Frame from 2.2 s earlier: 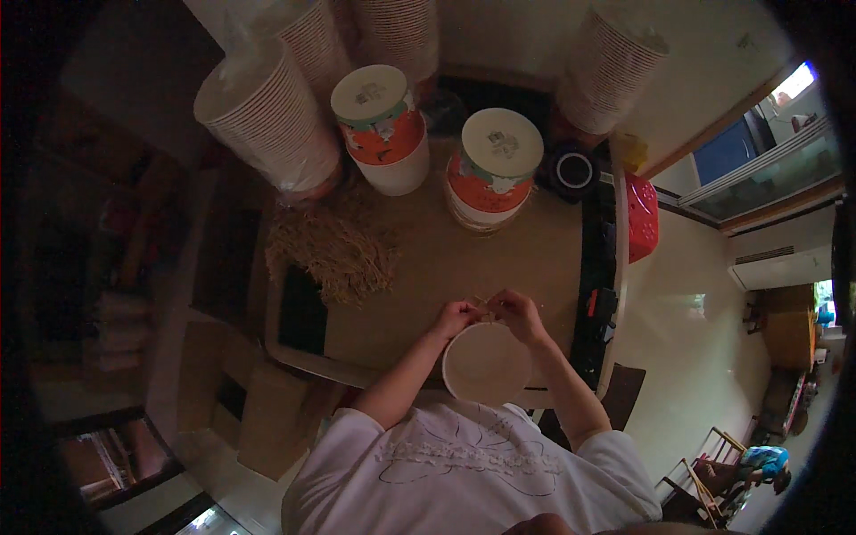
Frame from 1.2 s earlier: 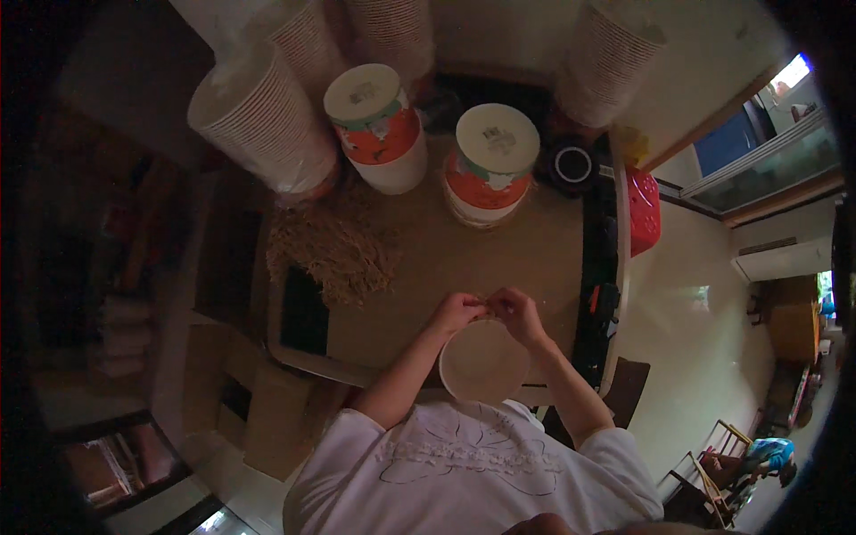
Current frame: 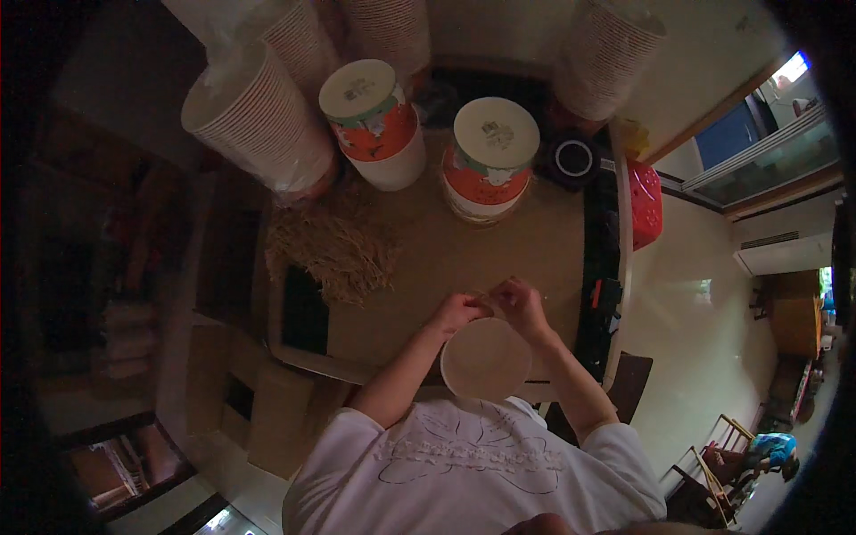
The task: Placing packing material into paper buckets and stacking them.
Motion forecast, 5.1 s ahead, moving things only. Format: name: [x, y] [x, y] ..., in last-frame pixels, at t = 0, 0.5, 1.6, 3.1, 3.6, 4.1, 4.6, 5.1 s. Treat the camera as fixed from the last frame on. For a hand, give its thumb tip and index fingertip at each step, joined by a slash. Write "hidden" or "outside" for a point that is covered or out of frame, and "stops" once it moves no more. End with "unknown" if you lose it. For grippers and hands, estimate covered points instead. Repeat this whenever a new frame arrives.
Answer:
brown twine string: [484, 297] [478, 297] [484, 297] [491, 304] [502, 295] [506, 294] [502, 296] [510, 304]
left hand: [487, 311]/[491, 310] [487, 318]/[491, 315] [479, 329]/[473, 324] [476, 339]/[473, 337] [458, 341]/[461, 336] [456, 352]/[460, 347] [461, 347]/[470, 339] [470, 351]/[479, 339]
right hand: [494, 299]/[495, 294] [492, 300]/[493, 295] [501, 325]/[495, 317] [500, 315]/[499, 311] [504, 331]/[500, 324] [505, 333]/[498, 327] [500, 329]/[495, 326] [514, 315]/[513, 311]

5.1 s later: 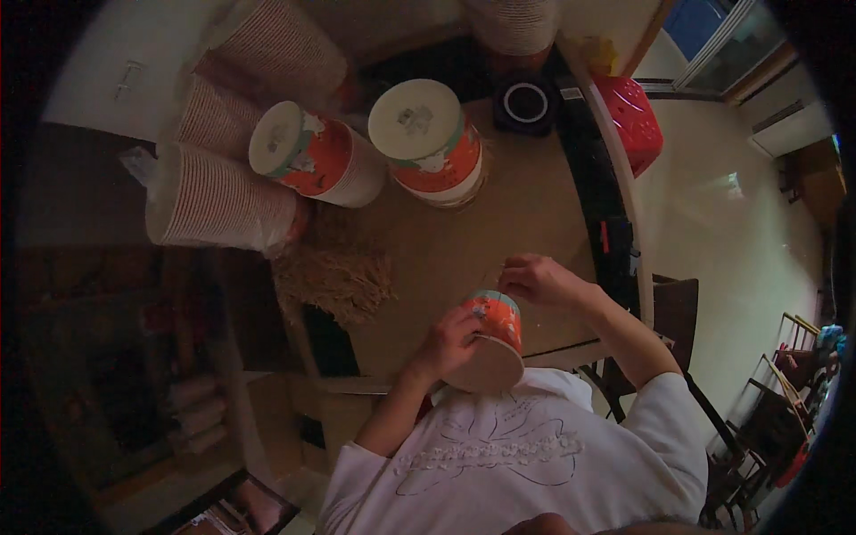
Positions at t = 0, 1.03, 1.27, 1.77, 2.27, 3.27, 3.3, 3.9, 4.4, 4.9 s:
orange and white paper bucket: [487, 345] [497, 342] [490, 298] [467, 294] [487, 297] [501, 314] [500, 315] [507, 320] stops
brown twine string: [502, 281] [520, 288] [536, 303] [558, 282] [545, 283] [495, 304] [493, 302] [488, 299] [481, 295] [483, 292]
left hand: [478, 339]/[482, 326] [475, 305]/[471, 300] [449, 290]/[444, 279] [458, 338]/[426, 314] [460, 280]/[455, 252] [471, 292]/[465, 273] [472, 291]/[465, 273] [457, 292]/[461, 284] [464, 290]/[474, 279] [468, 292]/[478, 281]
right hand: [510, 291]/[508, 288] [517, 281]/[520, 277] [536, 315]/[541, 309] [580, 294]/[578, 288] [581, 267]/[587, 260] [497, 308]/[493, 306] [494, 306]/[491, 303] [491, 302]/[487, 303] [489, 299]/[484, 296] [487, 296]/[484, 297]

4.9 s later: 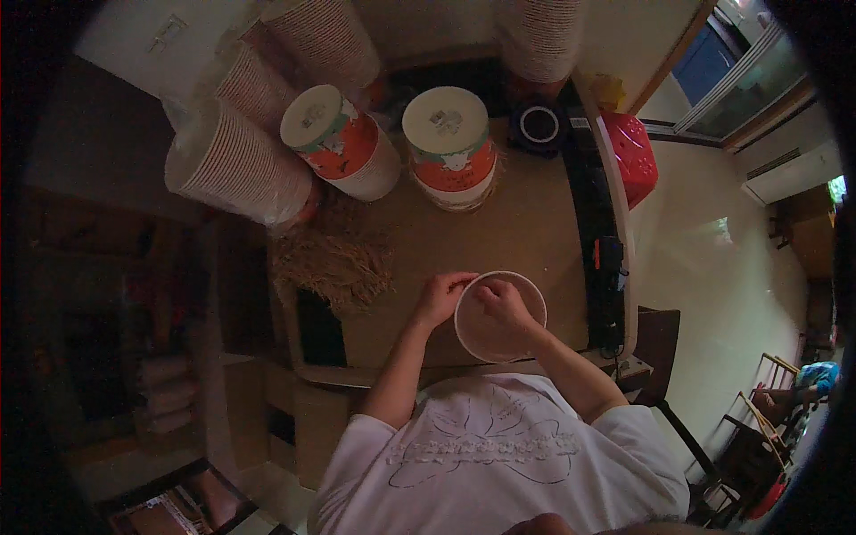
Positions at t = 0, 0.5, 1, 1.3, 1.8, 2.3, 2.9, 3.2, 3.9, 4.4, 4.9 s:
orange and white paper bucket: [500, 317] [500, 317] [501, 317] [510, 314] [512, 315] [514, 316] [519, 302] [526, 298] [488, 338] [497, 342] [495, 340]
brown twine string: [476, 288] [477, 288] [477, 288] [477, 286] [462, 290] [470, 287] [470, 286] [479, 285] [480, 288] [489, 289] [495, 281]
left hand: [462, 285]/[473, 277] [463, 284]/[473, 276] [465, 286]/[473, 276] [469, 288]/[475, 279] [451, 289]/[451, 287] [466, 286]/[467, 285] [473, 296]/[470, 297] [470, 292]/[468, 291] [480, 299]/[477, 272] [492, 293]/[495, 290] [494, 293]/[495, 290]
right hand: [480, 291]/[476, 293] [481, 290]/[475, 295] [481, 291]/[475, 296] [484, 291]/[476, 293] [497, 300]/[491, 294] [483, 296]/[472, 283] [475, 296]/[463, 287] [477, 301]/[465, 292] [487, 289]/[491, 288] [495, 286]/[494, 281] [503, 277]/[496, 275]

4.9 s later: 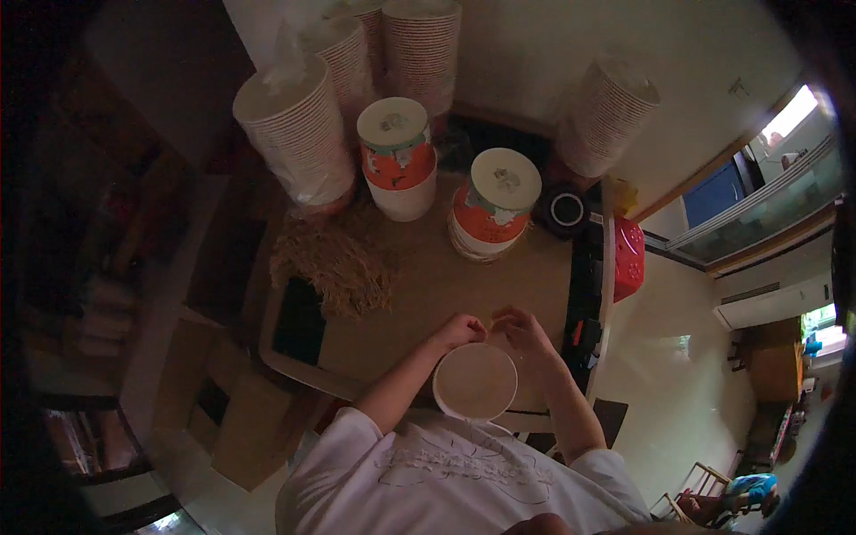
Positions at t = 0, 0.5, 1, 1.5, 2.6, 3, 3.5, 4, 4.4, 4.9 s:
right hand: [501, 325]/[496, 321] [503, 319]/[499, 313] [501, 326]/[493, 327] [501, 323]/[496, 320] [503, 319]/[497, 313] [496, 315]/[489, 307] [499, 331]/[501, 329] [501, 336]/[499, 334] [495, 336]/[494, 333] [489, 341]/[489, 340]

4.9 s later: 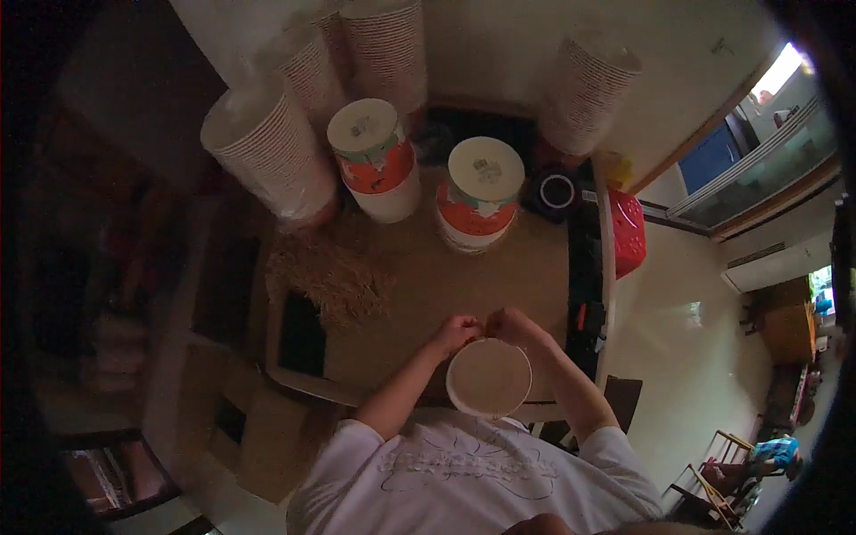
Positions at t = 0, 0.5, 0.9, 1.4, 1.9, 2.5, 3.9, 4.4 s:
right hand: [489, 334]/[489, 333] [492, 337]/[496, 334] [497, 335]/[498, 331] [494, 333]/[496, 331] [497, 331]/[498, 332] [505, 331]/[505, 331] [499, 331]/[504, 328] [509, 324]/[501, 318]

